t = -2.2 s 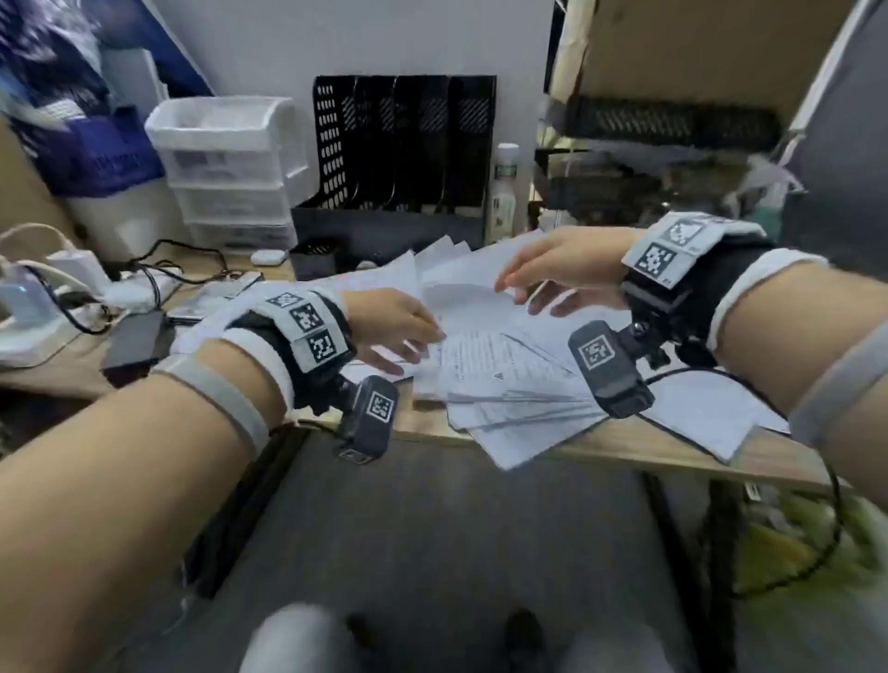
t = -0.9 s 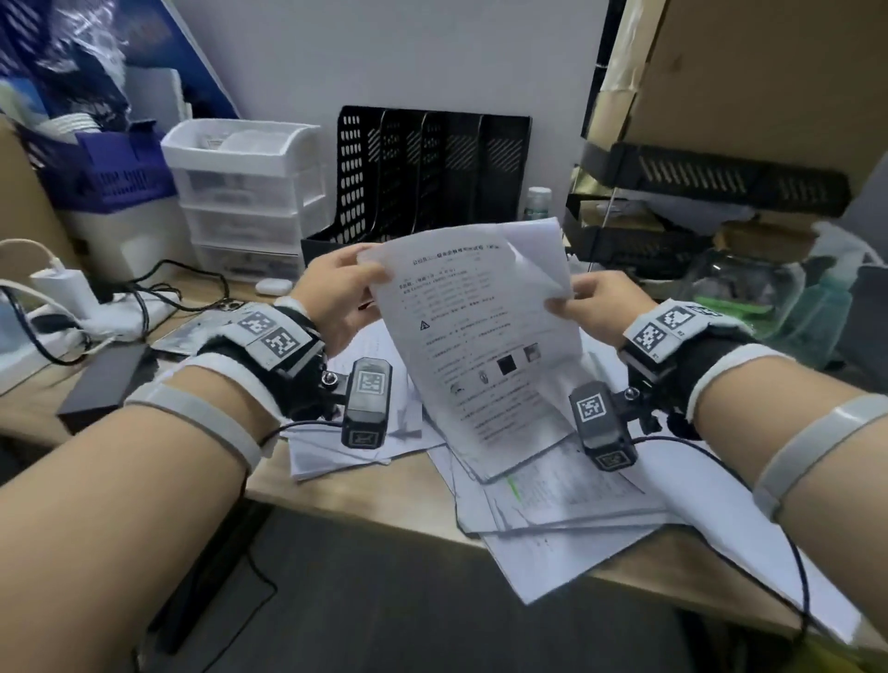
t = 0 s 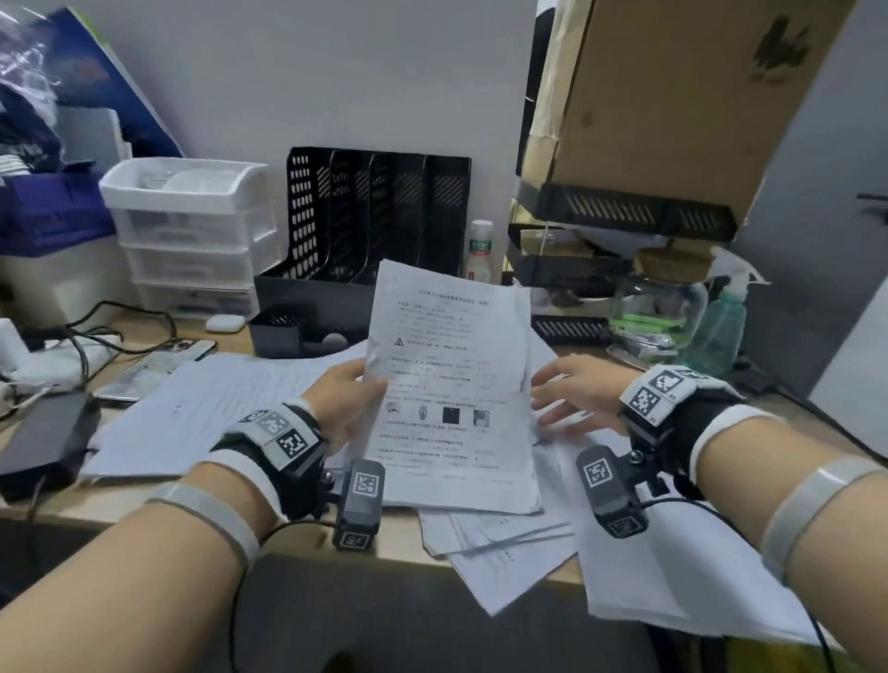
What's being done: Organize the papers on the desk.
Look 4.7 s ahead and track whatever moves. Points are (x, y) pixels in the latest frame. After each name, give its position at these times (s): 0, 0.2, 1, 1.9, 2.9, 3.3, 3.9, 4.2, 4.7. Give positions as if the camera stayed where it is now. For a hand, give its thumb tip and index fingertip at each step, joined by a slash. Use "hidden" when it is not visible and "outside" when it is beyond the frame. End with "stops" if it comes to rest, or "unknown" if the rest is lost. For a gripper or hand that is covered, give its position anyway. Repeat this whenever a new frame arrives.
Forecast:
exam paper with small pictures: (451, 389) (455, 386) (487, 349) (520, 344) (448, 280) (345, 250) (312, 275) (344, 281) (324, 282)
paper stack with bold headings: (666, 562) (666, 562) (712, 515) (738, 380) (800, 456) stops
dense highlighted notes sheet: hidden hidden hidden hidden (481, 433) (455, 387) (562, 288) (606, 316) (596, 410)
left hand: (386, 380)/(399, 372) (394, 378)/(408, 373) (438, 357)/(438, 349) (479, 323)/(488, 326) (414, 294)/(419, 285) (305, 279)/(312, 265) (266, 295)/(273, 311) (287, 286)/(300, 307) (265, 288)/(286, 304)
right hand: (534, 397)/(531, 392) (533, 386)/(522, 386) (733, 565)/(690, 541) (858, 393)/(834, 371) (555, 481)/(544, 413) (494, 455)/(475, 420) (642, 276)/(637, 295) (688, 344)/(678, 357) (494, 418)/(510, 395)

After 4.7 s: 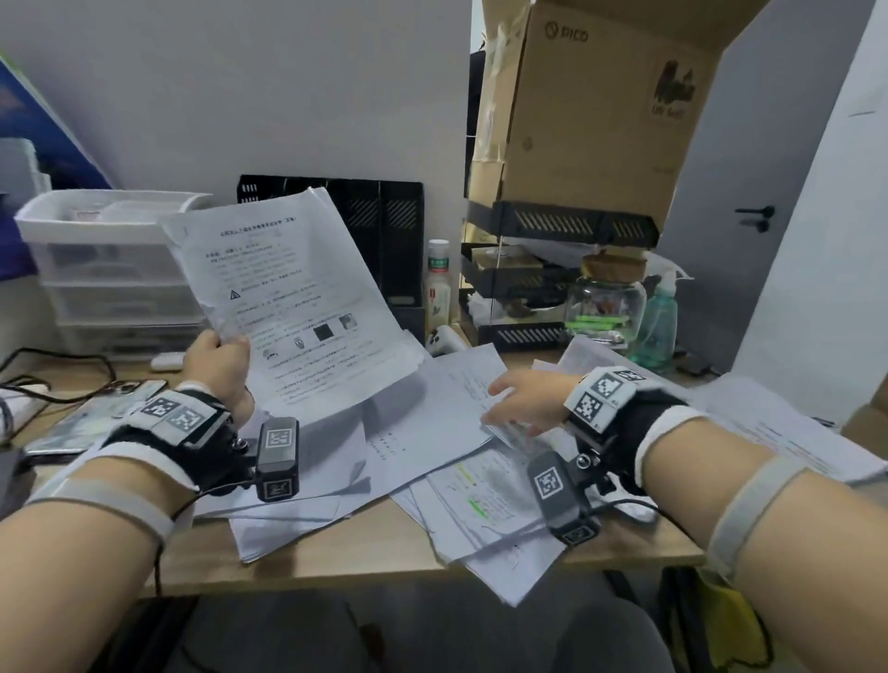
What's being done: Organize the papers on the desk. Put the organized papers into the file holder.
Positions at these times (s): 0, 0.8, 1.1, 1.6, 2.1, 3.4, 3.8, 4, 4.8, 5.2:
exam paper with small pictures: (294, 303) (161, 336) (138, 337) (122, 350) (289, 432) (294, 344) (341, 393) (348, 409) (363, 439) (414, 361)
printed text sheets: (312, 458) (312, 458) (312, 458) (312, 458) (312, 458) (276, 361) (320, 389) (265, 311) (291, 314) (419, 328)
white sheet with faint writing: (430, 416) (422, 369) (427, 343) stops
left hand: (233, 312)/(254, 328) (118, 377)/(118, 388) (84, 396)/(97, 347) (50, 393)/(67, 348) (108, 505)/(108, 527) (235, 392)/(232, 437) (267, 403)/(259, 385) (267, 398)/(271, 381) (285, 390)/(290, 372) (302, 372)/(262, 341)
right hand: (480, 418)/(490, 396) (525, 362)/(531, 361) (343, 412)/(344, 396) (237, 350)/(244, 342) (371, 393)/(374, 383) (386, 336)/(378, 314) (423, 379)/(422, 374) (451, 396)/(443, 389) (399, 354)/(395, 342) (457, 284)/(458, 279)

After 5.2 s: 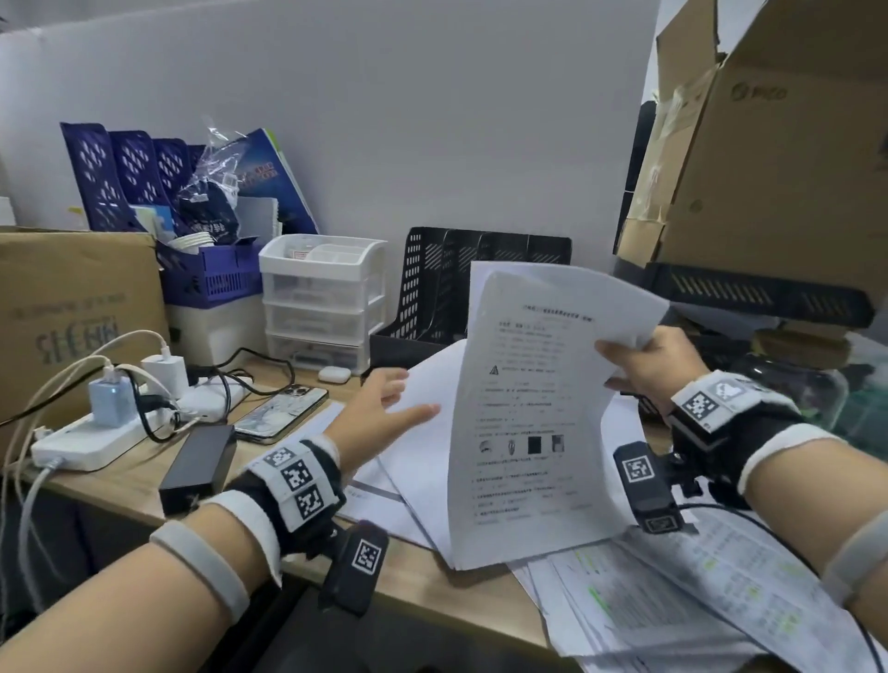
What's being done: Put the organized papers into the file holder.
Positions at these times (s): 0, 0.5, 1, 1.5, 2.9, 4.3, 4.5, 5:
exam paper with small pictures: (541, 416) (501, 348) (476, 343) (485, 364) (434, 234) (420, 291) stops
printed text sheets: (555, 389) (525, 336) (497, 330) (497, 361) (433, 233) (420, 291) stops
three-column text sheet with blank back: (423, 437) (423, 437) (423, 437) (423, 437) (423, 437) (423, 437) (443, 471) (464, 409)
left hand: (439, 409)/(408, 374) (451, 317)/(469, 311) (437, 326)/(434, 326) (434, 343)/(426, 338) (399, 298)/(417, 278) (380, 400)/(369, 391) (378, 442)/(377, 432) (402, 373)/(399, 371)
right hand: (598, 347)/(599, 341) (576, 284)/(573, 291) (531, 325)/(530, 333) (539, 336)/(539, 339) (407, 238)/(427, 242) (471, 395)/(482, 396) (491, 427)/(512, 416) (502, 402)/(529, 392)

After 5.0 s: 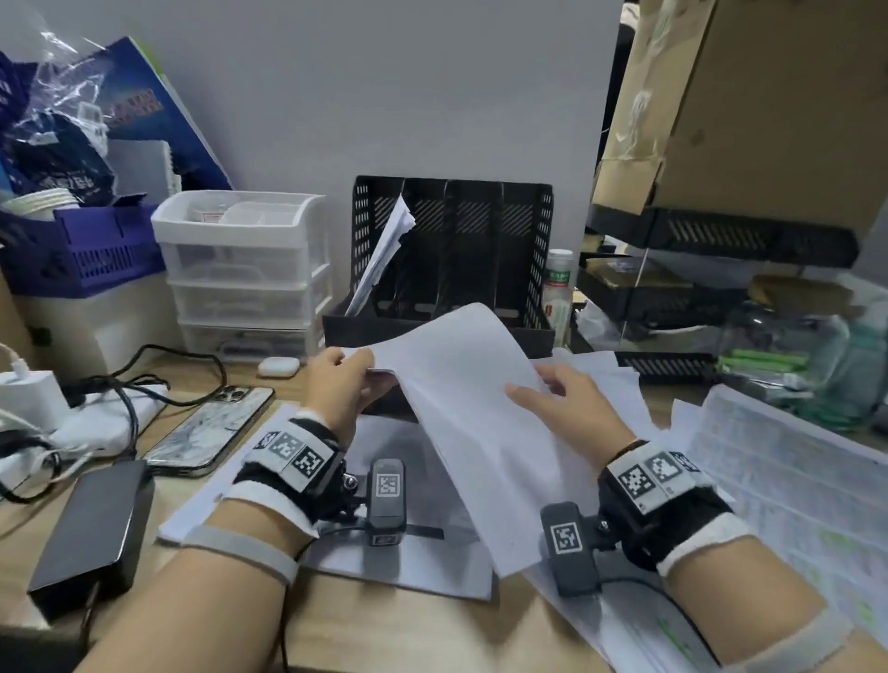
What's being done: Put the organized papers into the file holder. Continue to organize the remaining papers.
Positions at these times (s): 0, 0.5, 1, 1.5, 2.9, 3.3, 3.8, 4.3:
dense highlighted notes sheet: (798, 479) (798, 479) (798, 479) (798, 479) outside outside (823, 440) (847, 453)
three-column text sheet with blank back: (472, 409) (459, 395) (495, 409) (488, 396) (607, 402) (599, 393) (623, 402) (603, 393)
left hand: (372, 363)/(369, 360) (378, 343)/(385, 333) (435, 395)/(449, 383) (429, 391)/(444, 382) (584, 459)/(590, 429) (582, 451)/(590, 426) (601, 452)/(621, 423) (590, 429)/(612, 412)
right hand: (504, 388)/(528, 370) (503, 420)/(479, 425) (565, 399)/(546, 384) (558, 413)/(542, 409) outside outside (810, 520)/(809, 484) outside

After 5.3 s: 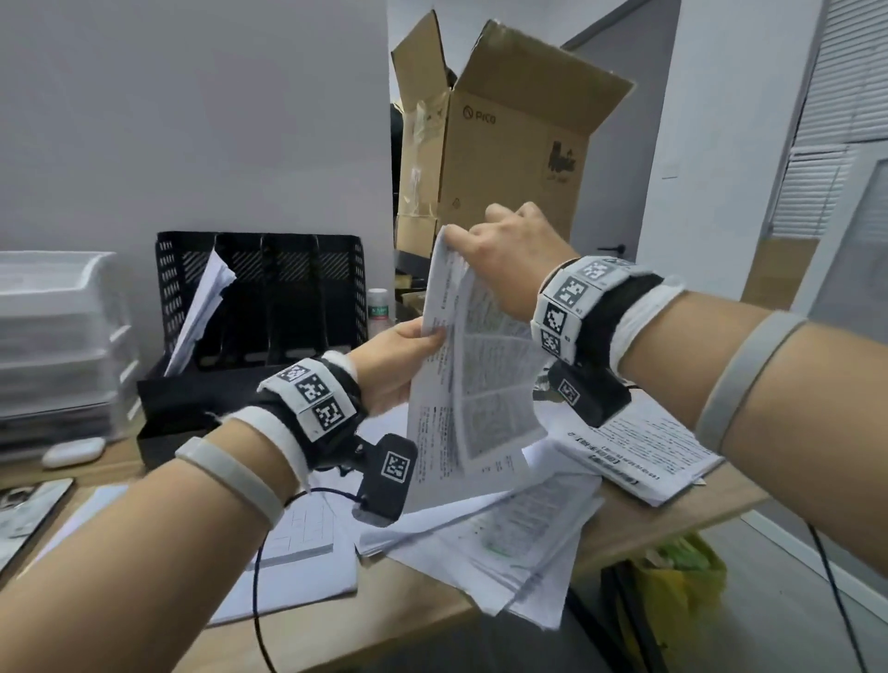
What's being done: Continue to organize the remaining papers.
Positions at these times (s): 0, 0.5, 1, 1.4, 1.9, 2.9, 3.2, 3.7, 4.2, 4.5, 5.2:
dense highlighted notes sheet: (493, 368) (495, 408) (498, 351) (474, 362) (297, 324) outside outside (86, 312) hidden hidden hidden
three-column text sheet with blank back: (441, 402) (481, 436) (504, 365) (483, 381) (314, 335) (26, 422) outside (94, 283) hidden hidden hidden
stack of table forms: (243, 548) (243, 548) (243, 548) (243, 548) (243, 548) (212, 566) (254, 457) (294, 399) (415, 450) (461, 439) (475, 387)
left hand: (445, 330)/(471, 331) (473, 363)/(482, 354) (454, 344)/(461, 332) (441, 370)/(445, 365) (297, 364)/(300, 357) outside/(14, 448) outside (54, 382)/(74, 375) (354, 439)/(388, 397) (413, 471)/(443, 427) (359, 373)/(352, 368)
right hand: (491, 265)/(451, 236) (457, 288)/(432, 257) (543, 359)/(540, 362) (559, 386)/(560, 377) (492, 512)/(473, 455) (307, 520)/(321, 525) (317, 370)/(312, 390) (396, 278)/(377, 258) (472, 368)/(460, 386) (495, 401)/(496, 400) (554, 371)/(559, 326)

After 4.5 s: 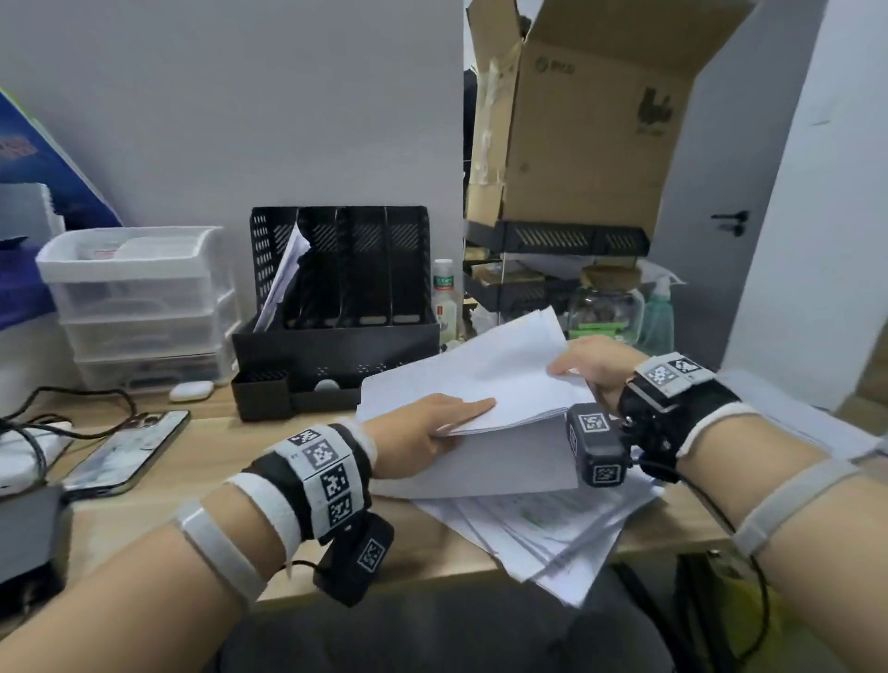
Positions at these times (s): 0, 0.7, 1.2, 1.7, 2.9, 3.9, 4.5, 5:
stack of table forms: (479, 402) (495, 351) (509, 363) (552, 297) (538, 364) (492, 344) (435, 356) (449, 399)
left hand: (452, 435)/(486, 396) (407, 337)/(403, 333) (428, 347)/(428, 334) (516, 337)/(490, 341) (487, 374)/(479, 366) (447, 359)/(445, 351) (390, 374)/(393, 367) (397, 410)/(400, 413)
right hand: (543, 375)/(548, 374) (608, 346)/(619, 296) (608, 374)/(617, 349) (629, 296)/(623, 280) (614, 388)/(607, 372) (611, 486)/(600, 443) (557, 565)/(511, 494) (557, 516)/(540, 509)

